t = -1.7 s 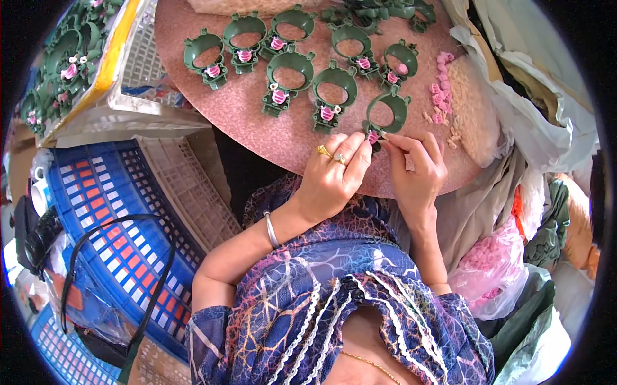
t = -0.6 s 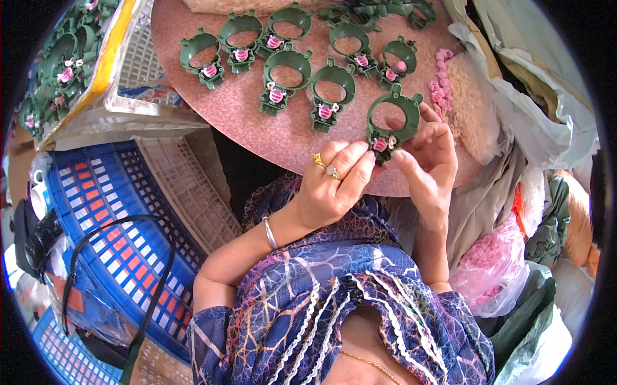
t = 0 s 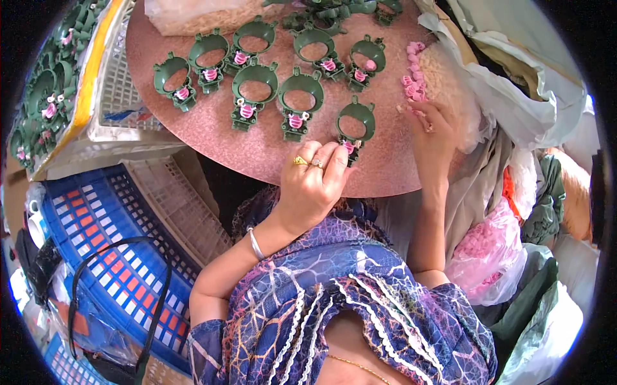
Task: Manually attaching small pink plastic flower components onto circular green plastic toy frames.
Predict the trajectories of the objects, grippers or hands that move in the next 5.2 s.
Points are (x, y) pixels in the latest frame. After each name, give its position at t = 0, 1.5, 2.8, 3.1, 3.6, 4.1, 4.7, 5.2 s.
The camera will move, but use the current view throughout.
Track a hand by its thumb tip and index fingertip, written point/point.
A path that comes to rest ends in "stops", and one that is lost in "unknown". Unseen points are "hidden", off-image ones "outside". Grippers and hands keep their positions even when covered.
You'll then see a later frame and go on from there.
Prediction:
green toy frame with pink flower and pink ball: (365, 63) (365, 63) (368, 64) (368, 64) (368, 68) (371, 73) stops
left hand: (348, 169)/(343, 149) (354, 156)/(339, 141) (349, 155)/(339, 141) stops
right hand: (414, 112)/(417, 106) (389, 72)/(381, 63) (379, 80)/(378, 72) (385, 72)/(377, 66) (384, 73)/(374, 67) (399, 83)/(378, 73) (430, 119)/(426, 105) (419, 82)/(413, 71)

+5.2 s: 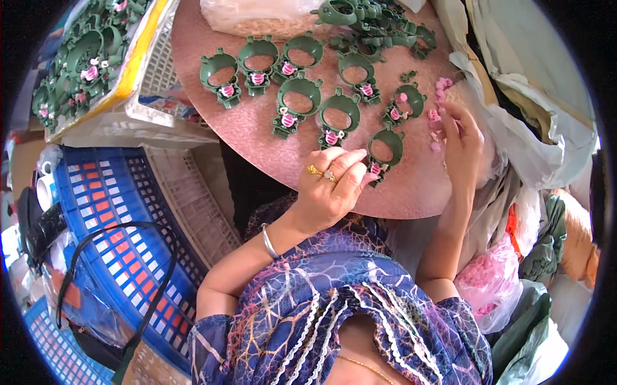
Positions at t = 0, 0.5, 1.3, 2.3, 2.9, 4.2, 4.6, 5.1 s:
right hand: (442, 116)/(438, 105) (395, 82)/(380, 70) (380, 82)/(372, 71) (447, 138)/(449, 135) (347, 52)/(339, 45) (457, 148)/(457, 140) (439, 138)/(439, 130) (411, 101)/(413, 95)

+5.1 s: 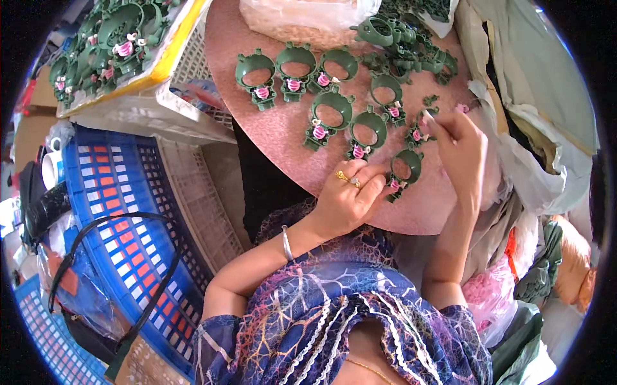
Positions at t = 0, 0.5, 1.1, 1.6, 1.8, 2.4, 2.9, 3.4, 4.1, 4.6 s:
left hand: (382, 190)/(382, 179) (386, 192)/(387, 177) (387, 190)/(382, 178) (377, 186)/(373, 176) (375, 185)/(372, 177) (383, 190)/(382, 179) (392, 195)/(388, 187) stops
right hand: (431, 124)/(434, 118) (324, 74)/(316, 69) (378, 85)/(363, 63) (454, 188)/(458, 177) (452, 186)/(455, 175) (337, 80)/(319, 64) (293, 76)/(270, 74) (285, 80)/(262, 76) (311, 56)/(299, 53) (322, 51)/(315, 48)

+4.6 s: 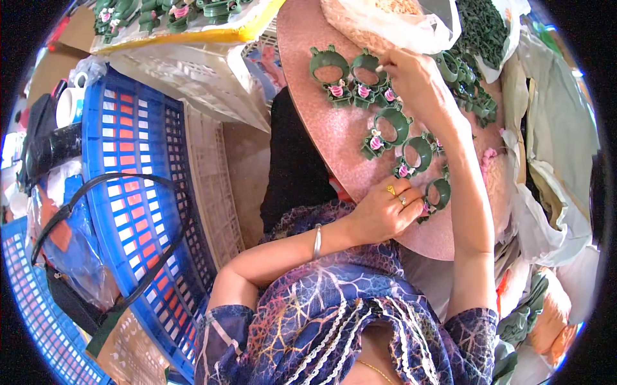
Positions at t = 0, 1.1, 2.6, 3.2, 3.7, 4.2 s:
green toy frame with pink flower: (332, 75) (332, 75) (332, 75) (399, 88) (339, 63) (328, 65)
left hand: (418, 215)/(417, 206) (419, 216)/(415, 207) (334, 96)/(308, 73) (378, 125)/(368, 89) (344, 96)/(316, 66) (332, 92)/(303, 68)
right hand: (390, 66)/(384, 61) (378, 85)/(373, 81) (438, 143)/(436, 134) (390, 105)/(399, 87) (383, 54)/(396, 34) (385, 13)/(385, 11)

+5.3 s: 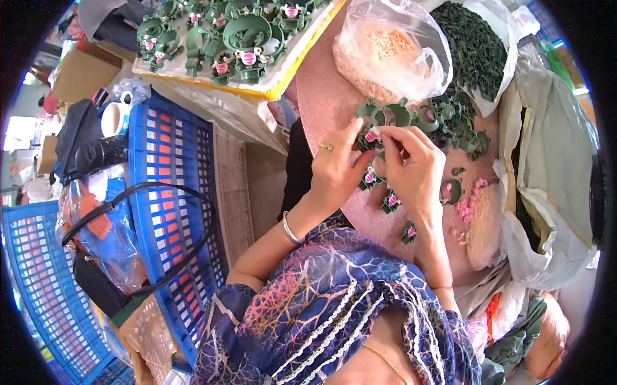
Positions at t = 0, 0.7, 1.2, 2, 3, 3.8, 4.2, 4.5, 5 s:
green toy frame with pink flower: (384, 123) (384, 125) (385, 136) (387, 133) (327, 102) (331, 97) stops
left hand: (370, 149)/(359, 119) (377, 156)/(359, 119) (380, 166)/(364, 127) (380, 162)/(368, 129) (333, 123)/(311, 104) (361, 139)/(350, 115) (366, 142)/(358, 118) (373, 152)/(358, 121) (363, 141)/(350, 114)
right hand: (389, 139)/(385, 130) (397, 143)/(393, 115) (393, 152)/(380, 123) (386, 153)/(382, 121) (432, 135)/(429, 114) (410, 60)/(394, 46) (391, 49)/(389, 44) (398, 75)/(394, 67) (376, 125)/(367, 117)

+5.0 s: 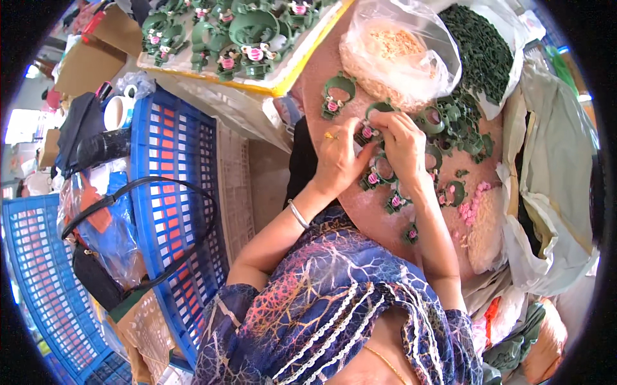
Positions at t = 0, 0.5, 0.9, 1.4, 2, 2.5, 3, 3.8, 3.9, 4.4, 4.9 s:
green toy frame with pink flower: (375, 121) (390, 116) (406, 109) (416, 125) (417, 134) (415, 134) (403, 127) (367, 133) stops
left hand: (371, 144)/(359, 117) (379, 143)/(370, 115) (393, 141)/(377, 110) (401, 158)/(387, 124) (401, 163)/(392, 133) (404, 165)/(392, 134) (396, 157)/(373, 121) (365, 156)/(348, 130) stops
right hand: (384, 129)/(376, 121) (388, 140)/(383, 124) (400, 128)/(401, 118) (408, 144)/(410, 135) (410, 142)/(412, 136) (409, 146)/(414, 136) (435, 135)/(432, 129) (437, 150)/(438, 148) (444, 153)/(446, 151) (437, 162)/(440, 162) (434, 156)/(437, 154)

